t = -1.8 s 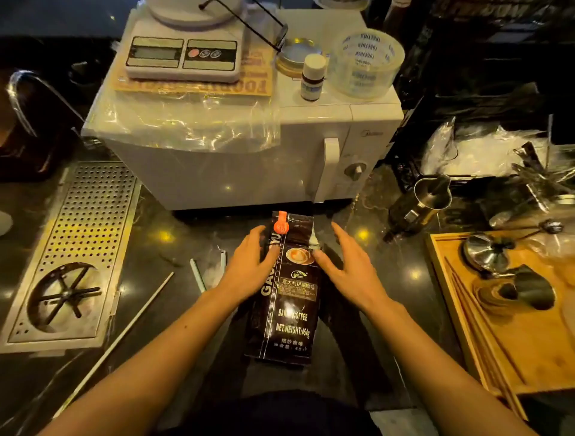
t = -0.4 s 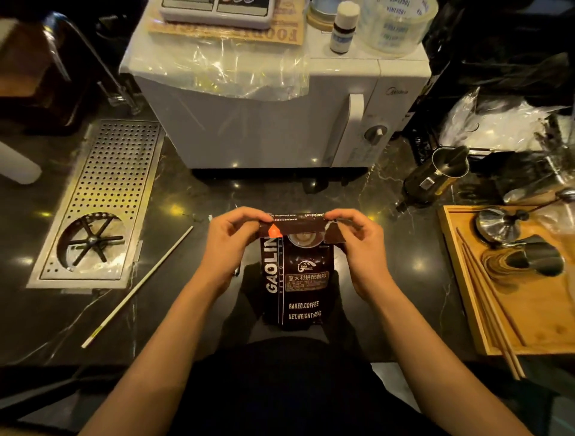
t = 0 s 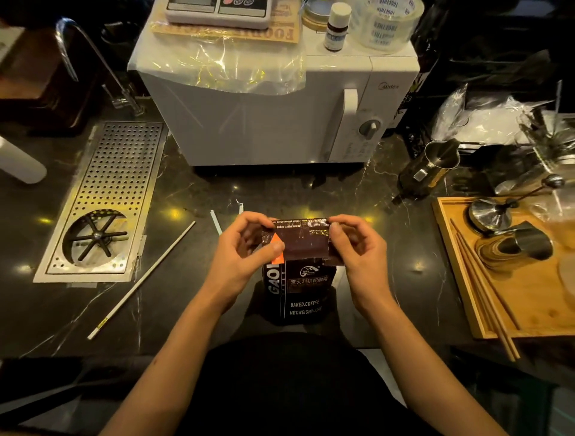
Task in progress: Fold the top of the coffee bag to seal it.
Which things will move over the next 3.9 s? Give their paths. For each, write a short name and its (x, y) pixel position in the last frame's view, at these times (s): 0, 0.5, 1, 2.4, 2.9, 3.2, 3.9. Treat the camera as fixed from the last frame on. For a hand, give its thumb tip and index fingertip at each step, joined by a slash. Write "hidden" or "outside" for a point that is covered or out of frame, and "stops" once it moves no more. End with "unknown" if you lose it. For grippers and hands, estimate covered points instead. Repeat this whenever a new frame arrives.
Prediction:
dark brown coffee bag: (301, 271) (299, 276) (300, 275) (301, 283) stops
left hand: (283, 247)/(274, 229) (285, 245)/(276, 216) (301, 229)/(287, 232) (298, 244)/(297, 242) (295, 250)/(292, 246) (293, 247)/(292, 243) (282, 247)/(277, 243)
right hand: (329, 226)/(327, 222) (318, 235)/(325, 223) (313, 225)/(320, 226) (312, 245)/(309, 242) (312, 244)/(314, 246) (310, 244)/(317, 247) (327, 241)/(331, 243)

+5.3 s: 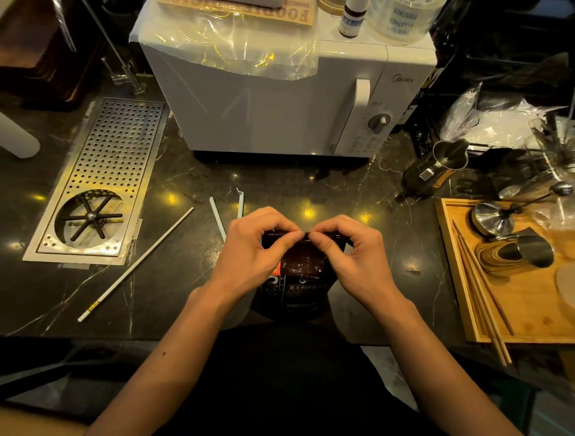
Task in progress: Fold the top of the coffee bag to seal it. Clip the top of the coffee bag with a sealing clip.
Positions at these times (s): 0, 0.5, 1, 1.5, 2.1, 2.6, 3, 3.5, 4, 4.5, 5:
dark brown coffee bag: (301, 276) (300, 275) (300, 275) (301, 275) (284, 280) (226, 299) (180, 312) (170, 306) (230, 263) (278, 249) (275, 247)
light blue sealing clip: (228, 214) (228, 214) (228, 214) (228, 214) (228, 214) (228, 214) (216, 225) (214, 222) (243, 187) (283, 205) (274, 217)
left hand: (299, 233)/(298, 233) (288, 236)/(288, 230) (292, 242)/(290, 230) (291, 241)/(292, 234) (257, 258)/(259, 248) (189, 292)/(186, 276) (140, 308)/(132, 293) (130, 294)/(121, 286) (203, 230)/(201, 225) (255, 214)/(257, 204) (254, 212)/(257, 203)
right hand: (314, 235)/(311, 234) (322, 232)/(321, 232) (323, 236)/(322, 235) (324, 245)/(327, 236) (313, 254)/(311, 238) (257, 233)/(260, 221) (216, 249)/(224, 231) (233, 242)/(238, 241) (288, 226)/(287, 217) (323, 223)/(321, 215) (314, 223)/(318, 199)

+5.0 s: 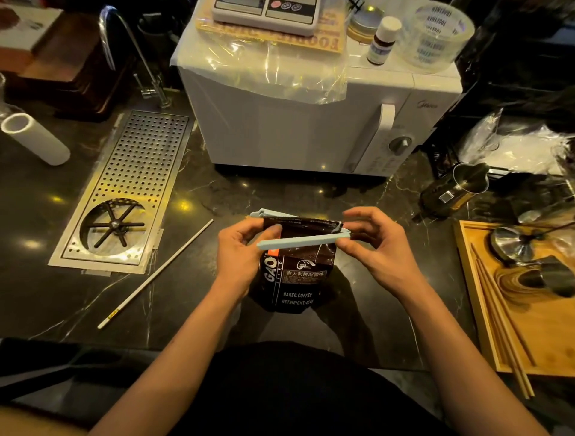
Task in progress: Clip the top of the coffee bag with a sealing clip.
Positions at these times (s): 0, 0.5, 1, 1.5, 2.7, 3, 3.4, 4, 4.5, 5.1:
light blue sealing clip: (301, 237) (295, 238) (292, 243) (289, 246) (287, 240) (273, 235) (269, 234) (281, 236) (290, 236) (291, 236)
left hand: (277, 229)/(282, 221) (277, 231)/(281, 230) (277, 236)/(280, 233) (276, 242)/(250, 218) (262, 239)/(263, 226) (262, 236)/(265, 223) (263, 236)/(259, 232) (262, 237)/(258, 235) (263, 237)/(259, 235) (261, 236)/(260, 229)
right hand: (337, 243)/(341, 220) (328, 244)/(331, 223) (313, 249)/(318, 223) (314, 251)/(319, 229) (302, 248)/(300, 226) (266, 238)/(268, 220) (264, 237)/(266, 223) (277, 237)/(280, 224) (313, 239)/(305, 225) (322, 240)/(320, 223)

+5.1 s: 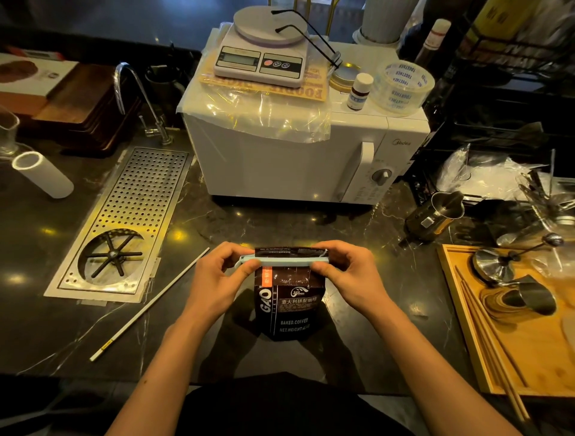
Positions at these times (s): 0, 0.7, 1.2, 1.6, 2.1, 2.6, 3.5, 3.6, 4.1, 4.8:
light blue sealing clip: (284, 261) (288, 262) (287, 260) (287, 260) (286, 260) (285, 261) (283, 255) (283, 256) (283, 256) (282, 249)
left hand: (256, 262)/(255, 255) (282, 249)/(282, 246) (283, 244)/(283, 244) (280, 245)/(278, 244) (275, 243)/(275, 246) (267, 242)/(275, 246) (269, 254)/(265, 243) (272, 257)/(267, 247) (279, 272)/(273, 258) (287, 317)/(265, 270)
right hand: (313, 265)/(311, 248) (302, 251)/(300, 247) (293, 243)/(291, 246) (297, 244)/(296, 245) (300, 243)/(305, 246) (309, 241)/(304, 248) (312, 242)/(302, 246) (308, 250)/(302, 249) (301, 263)/(298, 253) (295, 303)/(311, 268)

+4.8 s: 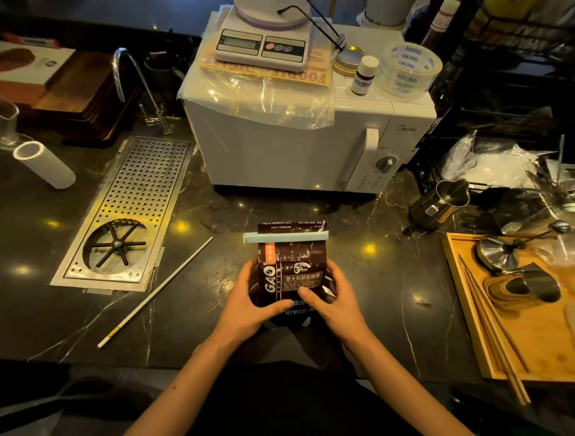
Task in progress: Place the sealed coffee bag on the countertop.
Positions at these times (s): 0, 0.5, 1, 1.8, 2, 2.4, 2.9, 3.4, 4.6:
dark brown coffee bag: (292, 272) (289, 260) (333, 264) outside hidden hidden hidden hidden hidden
light blue sealing clip: (286, 237) (287, 218) (347, 219) outside hidden hidden hidden hidden hidden
left hand: (291, 304)/(269, 258) (285, 290)/(268, 246) (312, 302)/(313, 244) outside unknown
right hand: (299, 291)/(315, 256) (297, 282)/(317, 248) (330, 296)/(372, 270) outside unknown

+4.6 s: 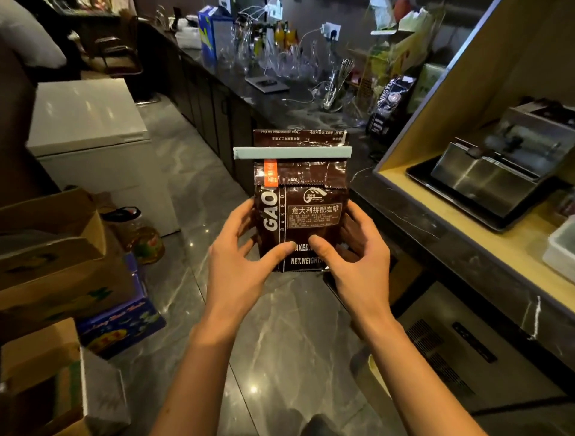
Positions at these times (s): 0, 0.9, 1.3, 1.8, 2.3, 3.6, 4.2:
dark brown coffee bag: (300, 201) (333, 99) (322, 75) (356, 78) (369, 103) (373, 123) (372, 122)
light blue sealing clip: (292, 153) (332, 76) (325, 55) (362, 62) (378, 91) (379, 116) (379, 115)
left hand: (295, 246)/(259, 194) (325, 114)/(314, 92) (313, 88)/(309, 71) (345, 88)/(344, 74) (355, 110)/(360, 99) (364, 129)/(367, 119) (364, 123)/(371, 120)
right hand: (311, 237)/(340, 196) (333, 114)/(351, 98) (320, 89)/(339, 77) (352, 91)/(371, 85) (362, 109)/(380, 106) (365, 126)/(385, 126) (364, 124)/(385, 125)

